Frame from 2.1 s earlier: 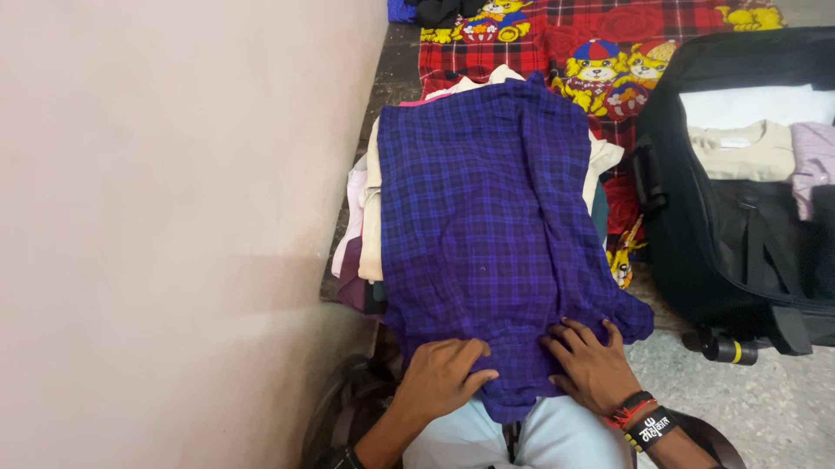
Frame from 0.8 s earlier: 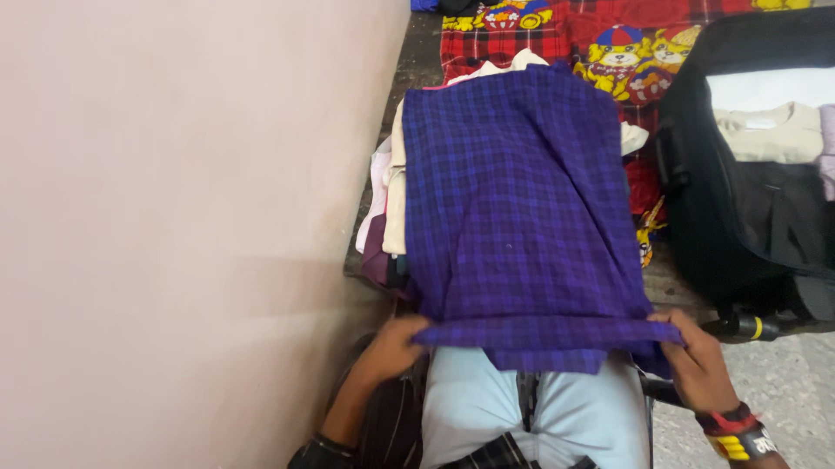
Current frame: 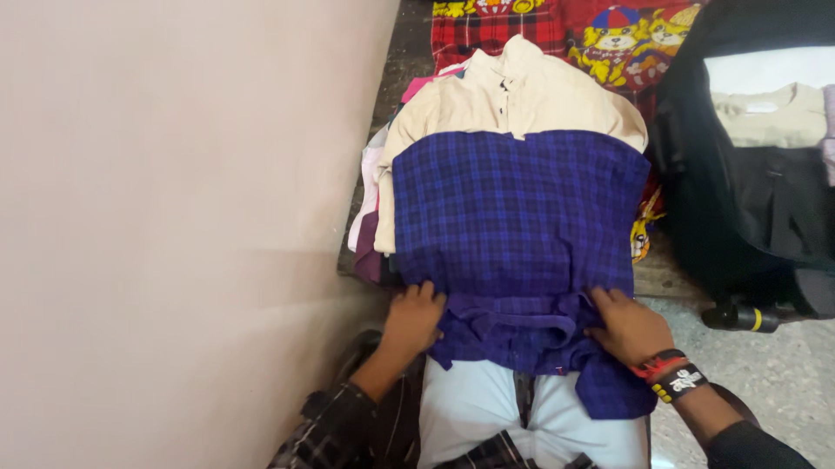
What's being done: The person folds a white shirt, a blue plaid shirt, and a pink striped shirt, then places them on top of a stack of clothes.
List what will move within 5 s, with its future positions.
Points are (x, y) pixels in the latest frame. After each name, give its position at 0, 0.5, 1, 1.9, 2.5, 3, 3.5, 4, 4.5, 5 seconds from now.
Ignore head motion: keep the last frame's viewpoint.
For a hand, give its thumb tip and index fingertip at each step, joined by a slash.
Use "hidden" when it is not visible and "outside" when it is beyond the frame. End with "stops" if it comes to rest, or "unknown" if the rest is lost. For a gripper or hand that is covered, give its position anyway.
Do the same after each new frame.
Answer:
blue-purple plaid shirt: (519, 254) (514, 256) (514, 324) (529, 375) (508, 169) (505, 206) (508, 210) (503, 224) (506, 282) (506, 276)
left hand: (440, 335)/(441, 294) (448, 342)/(443, 330) (440, 422)/(444, 406) (437, 386)/(437, 380) (361, 40)/(342, 23) (416, 246)/(395, 226) (425, 323)/(421, 316) (427, 316)/(424, 310) (419, 399)/(422, 397) (404, 184)/(393, 173)
right hand: (591, 336)/(592, 297) (596, 337)/(590, 319) (602, 434)/(590, 398) (617, 390)/(605, 373) (635, 67)/(655, 29) (577, 227)/(597, 189) (594, 285)/(618, 256) (589, 284)/(616, 259) (623, 396)/(632, 399) (584, 176)/(605, 143)

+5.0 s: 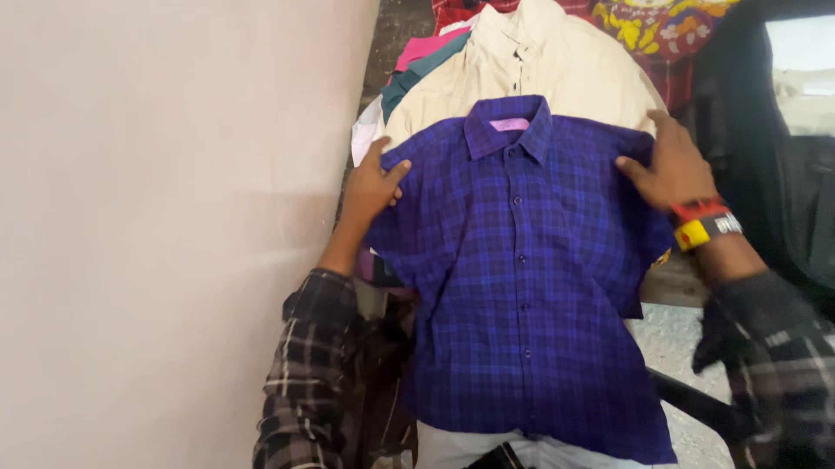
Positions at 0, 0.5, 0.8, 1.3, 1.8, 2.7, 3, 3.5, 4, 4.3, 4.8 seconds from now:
blue-purple plaid shirt: (522, 276) (518, 269) (531, 174) (531, 164) (520, 179) (534, 246) (529, 260) (530, 234) (528, 244) (531, 250) (533, 237)
left hand: (407, 168)/(394, 153) (327, 122)/(327, 130) (385, 6)/outside (425, 252)/(397, 220) (390, 283)/(386, 285) (402, 344)/(390, 339) (418, 371)/(407, 358) (500, 389)/(493, 357) (530, 382)/(517, 362) (537, 388)/(526, 382) (535, 381)/(524, 379)
right hand: (620, 162)/(649, 121) (737, 101)/(734, 101) outside (606, 254)/(641, 207) (642, 294)/(652, 304) (646, 393)/(679, 387) (622, 397)/(644, 367) (530, 339)/(551, 331) (539, 381)/(543, 375) (542, 380)/(553, 373) (540, 371)/(547, 370)

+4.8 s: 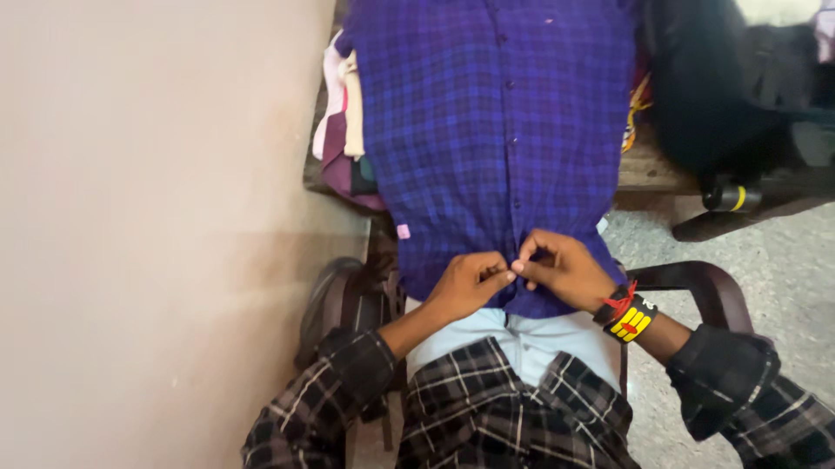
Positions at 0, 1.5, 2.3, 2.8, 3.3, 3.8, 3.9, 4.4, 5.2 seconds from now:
blue-purple plaid shirt: (502, 137) (501, 139) (501, 159) (501, 161) (502, 160) (495, 159) (499, 155) (492, 128) (491, 140)
left hand: (513, 275)/(502, 277) (510, 272)/(501, 275) (516, 268)/(506, 271) (515, 268)/(508, 272) (514, 269)/(504, 274) (517, 285)/(503, 284) (517, 288)/(502, 287) (509, 227)/(490, 228) (494, 223)/(483, 232)
right hand: (516, 265)/(523, 264) (516, 262)/(522, 265) (526, 262)/(530, 258) (526, 266)/(535, 263) (526, 264)/(530, 258) (514, 227)/(529, 205) (502, 219)/(520, 204) (507, 217)/(509, 218) (503, 228)/(500, 225)

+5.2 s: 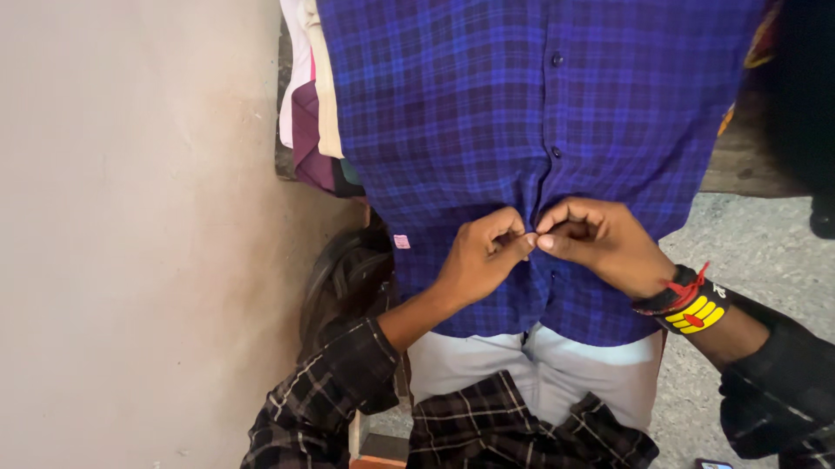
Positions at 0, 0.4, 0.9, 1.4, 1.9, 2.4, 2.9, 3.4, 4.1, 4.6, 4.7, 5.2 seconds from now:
blue-purple plaid shirt: (538, 117) (536, 118) (532, 120) (533, 123) (532, 123) (530, 121) (532, 119) (535, 128) (535, 129) (535, 133) (537, 139) (541, 147)
left hand: (536, 238)/(521, 247) (535, 241)/(522, 251) (529, 242)/(514, 253) (532, 248)/(513, 258) (533, 248)/(514, 256) (531, 245)/(515, 255) (533, 246)/(517, 256) (530, 250)/(512, 258) (527, 249)/(506, 260) (538, 268)/(515, 273) (543, 277)/(523, 281) (554, 305)/(531, 306)
right hand: (547, 242)/(543, 236) (547, 240)/(545, 234) (546, 244)/(551, 240) (545, 243)/(551, 243) (546, 242)/(548, 243) (539, 251)/(544, 244) (542, 248)/(552, 252) (544, 247)/(554, 245) (554, 237)/(554, 221) (555, 227)/(589, 192) (558, 224)/(600, 187) (563, 217)/(573, 208)

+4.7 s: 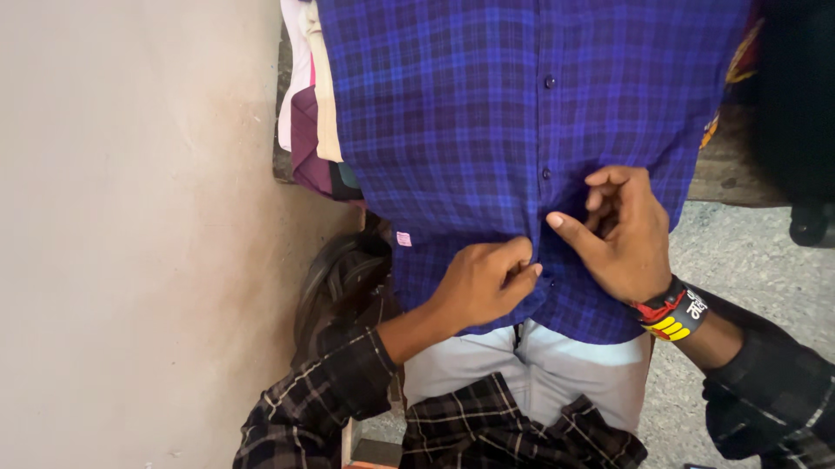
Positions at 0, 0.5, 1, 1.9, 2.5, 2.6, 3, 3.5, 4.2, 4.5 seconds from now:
blue-purple plaid shirt: (532, 133) (536, 141) (536, 124) (545, 122) (537, 126) (538, 128) (537, 125) (536, 124) (551, 125) (551, 129)
left hand: (537, 270)/(517, 273) (547, 297)/(524, 298) (545, 212)/(532, 218) (569, 227)/(546, 198) (549, 214)/(540, 213) (550, 215)/(541, 214) (549, 216)/(540, 215) (547, 217)/(537, 214) (577, 279)/(556, 273) (572, 213)/(547, 199)
right hand: (552, 217)/(593, 181) (557, 209)/(567, 201) (555, 213)/(564, 207) (572, 209)/(576, 208) (566, 208)/(574, 210) (568, 208)/(577, 212) (569, 210)/(579, 212) (567, 207)/(575, 201) (577, 190)/(593, 181) (581, 202)/(585, 197)

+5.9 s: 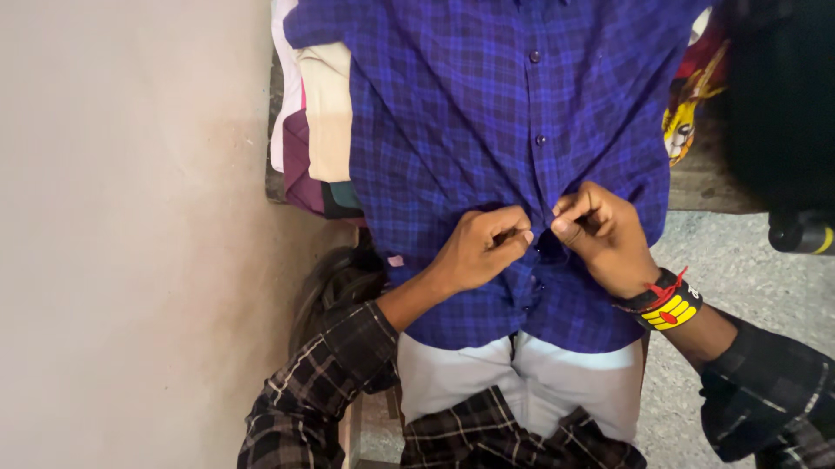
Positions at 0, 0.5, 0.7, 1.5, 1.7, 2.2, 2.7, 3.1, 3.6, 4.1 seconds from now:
blue-purple plaid shirt: (519, 156) (518, 156) (517, 155) (525, 155) (528, 165) (525, 172) stops
left hand: (527, 238)/(517, 242) (535, 233)/(521, 227) (534, 228)/(520, 228) (545, 269)/(524, 271) (551, 296)/(530, 296) (549, 239)/(532, 215) (533, 229)/(526, 232) stops
right hand: (554, 227)/(565, 224) (552, 224)/(561, 223) (550, 224)/(558, 223) (560, 217)/(583, 188) (558, 205)/(574, 195) (556, 224)/(560, 218) (553, 225)/(561, 220) (545, 233)/(551, 220) (551, 226)/(556, 221) (552, 230)/(567, 226)

